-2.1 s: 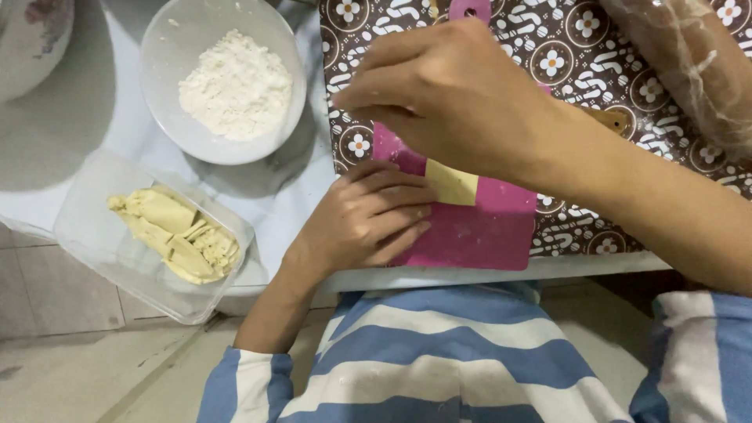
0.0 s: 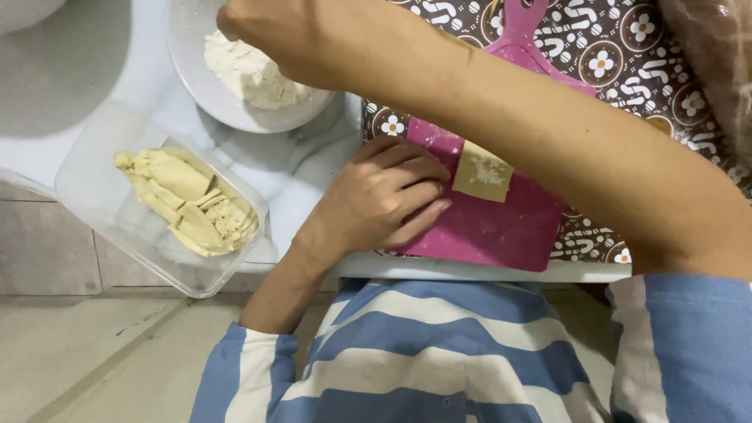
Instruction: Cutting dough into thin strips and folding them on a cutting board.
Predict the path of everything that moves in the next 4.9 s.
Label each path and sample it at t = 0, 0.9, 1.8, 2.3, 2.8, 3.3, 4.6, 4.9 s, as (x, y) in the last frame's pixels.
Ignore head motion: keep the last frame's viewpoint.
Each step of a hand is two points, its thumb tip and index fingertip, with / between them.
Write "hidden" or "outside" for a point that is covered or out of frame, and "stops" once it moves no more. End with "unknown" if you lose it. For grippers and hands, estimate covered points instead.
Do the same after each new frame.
left hand: (450, 196)/(436, 193) (447, 173)/(435, 171) (441, 164)/(436, 159) (442, 163)/(440, 153) (441, 163)/(443, 149) (439, 162)/(440, 151) (420, 141)/(418, 108) (463, 191)/(472, 166)
right hand: outside/(290, 40) (450, 249)/(455, 164) (444, 236)/(469, 143) (440, 238)/(464, 140) (454, 232)/(477, 140) (477, 244)/(497, 157) (454, 268)/(442, 214) (495, 254)/(505, 191)

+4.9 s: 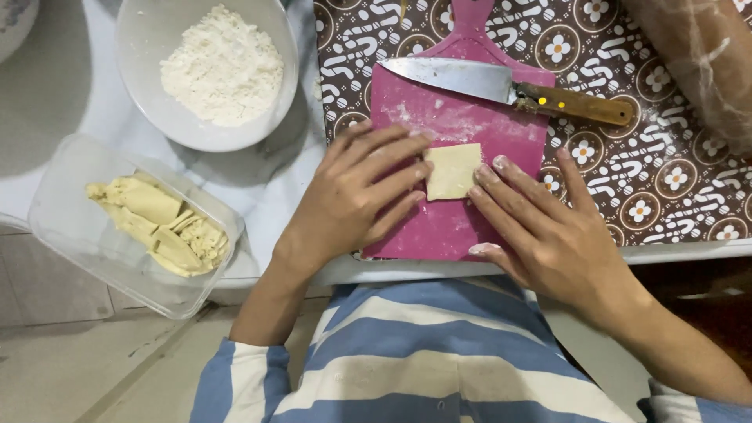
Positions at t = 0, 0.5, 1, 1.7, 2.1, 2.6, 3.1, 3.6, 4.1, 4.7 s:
kitchen knife with wooden handle: (508, 85) (508, 85) (508, 85) (508, 85) (508, 85) (508, 85) (508, 85) (508, 85) (529, 90) (507, 158)
left hand: (425, 193)/(431, 168) (437, 193)/(438, 176) (441, 200)/(436, 174) (437, 201)/(434, 164) (444, 194)/(439, 152) (435, 199)/(434, 145) (434, 197)/(434, 152) (462, 241)/(471, 183) (476, 241)/(472, 159) (466, 271)/(471, 219)
right hand: (469, 252)/(469, 188) (456, 239)/(447, 173) (467, 202)/(477, 169) (460, 268)/(444, 218) (464, 247)/(450, 188) (456, 232)/(454, 167) (456, 258)/(438, 199) (527, 154)/(530, 116) (582, 126)/(562, 81) (557, 174)/(531, 150)

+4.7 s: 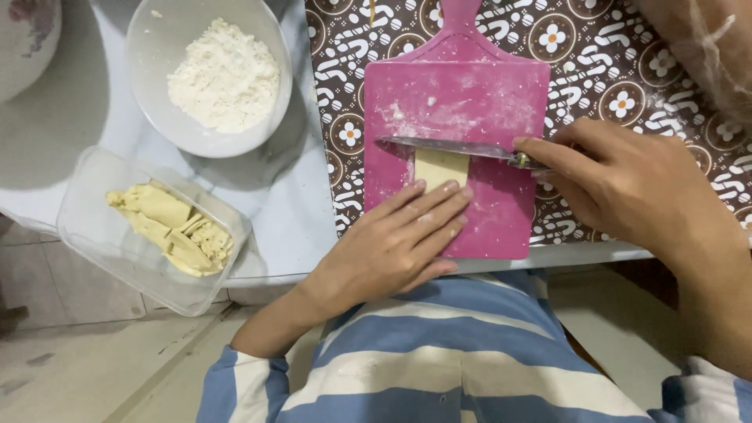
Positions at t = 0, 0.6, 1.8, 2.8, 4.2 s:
left hand: (461, 266)/(465, 215) (459, 188)/(445, 156) (429, 182)/(423, 142) (427, 179)/(420, 139) (431, 183)/(419, 136)
right hand: (554, 166)/(526, 143) (563, 153)/(532, 129) (560, 146)/(534, 134) (560, 145)/(528, 131) (572, 151)/(527, 128)

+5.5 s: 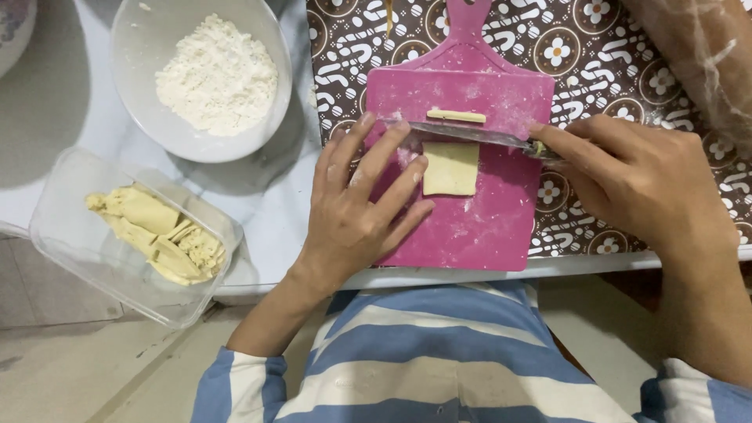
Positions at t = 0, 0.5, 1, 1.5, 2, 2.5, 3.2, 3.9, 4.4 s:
kitchen knife with wooden handle: (515, 142) (516, 156) (518, 164) (513, 167) (512, 167) (519, 165) (523, 165) (527, 148) (526, 175)
thin dough strip: hidden hidden hidden (453, 146) (453, 146) (453, 146) (453, 146) (461, 127) (462, 126)
left hand: (438, 197)/(421, 163) (444, 187)/(427, 142) (436, 191)/(428, 145) (428, 187)/(429, 157) (426, 188)/(427, 158) (426, 187)/(425, 156) (428, 190)/(425, 155) (419, 184)/(423, 146) (421, 194)/(427, 163)
right hand: (565, 147)/(541, 132) (574, 165)/(543, 145) (578, 165)/(544, 155) (577, 171)/(539, 159) (554, 177)/(535, 152) (551, 179)/(511, 159) (562, 180)/(510, 158) (566, 152)/(514, 141) (565, 178)/(517, 171)

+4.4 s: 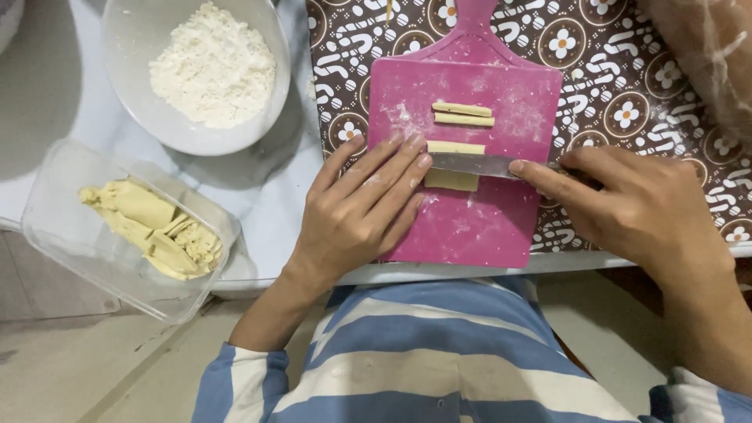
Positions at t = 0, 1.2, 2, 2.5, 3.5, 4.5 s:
kitchen knife with wooden handle: (529, 169) (523, 165) (524, 155) (529, 166) (524, 170) (530, 166)
thin dough strip: (456, 148) (456, 148) (458, 135) (461, 129) stops
right hand: (568, 173)/(519, 165) (551, 180)/(512, 159) (554, 167)/(512, 150) (563, 173)/(522, 164) (553, 183)/(516, 168) (577, 178)/(522, 162)

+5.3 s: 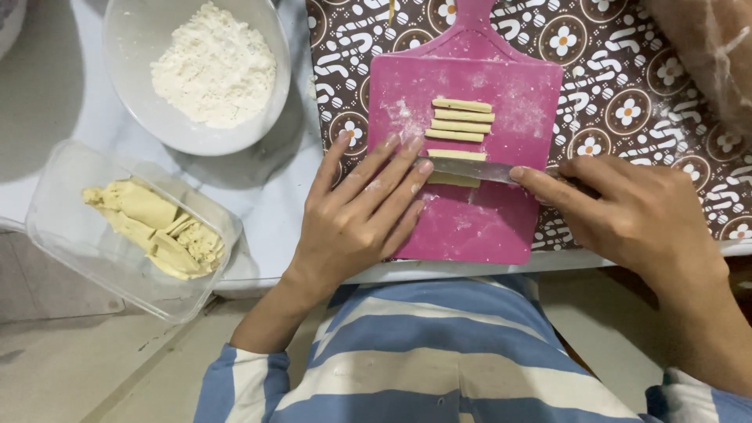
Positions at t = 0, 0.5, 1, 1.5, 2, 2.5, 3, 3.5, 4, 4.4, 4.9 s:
kitchen knife with wooden handle: (529, 176) (526, 174) (523, 172) (522, 172) (517, 170) (516, 160) (531, 180) (527, 178) (526, 173) (519, 172) (523, 162)
left hand: (425, 195)/(429, 163) (424, 193)/(427, 163) (423, 190)/(427, 163) (422, 189)/(425, 162) (408, 183)/(415, 161) (409, 183)/(414, 153) (416, 199)/(427, 175) (422, 197)/(428, 173) (423, 196)/(425, 169) (416, 192)/(418, 165) (417, 192)/(422, 158)
right hand: (568, 178)/(522, 171) (558, 183)/(519, 170) (556, 183)/(514, 168) (562, 181)/(516, 169) (545, 178)/(505, 163) (544, 165)/(502, 158) (571, 180)/(521, 177) (558, 185)/(515, 172) (562, 186)/(518, 169) (546, 186)/(511, 168) (558, 177)/(513, 161)

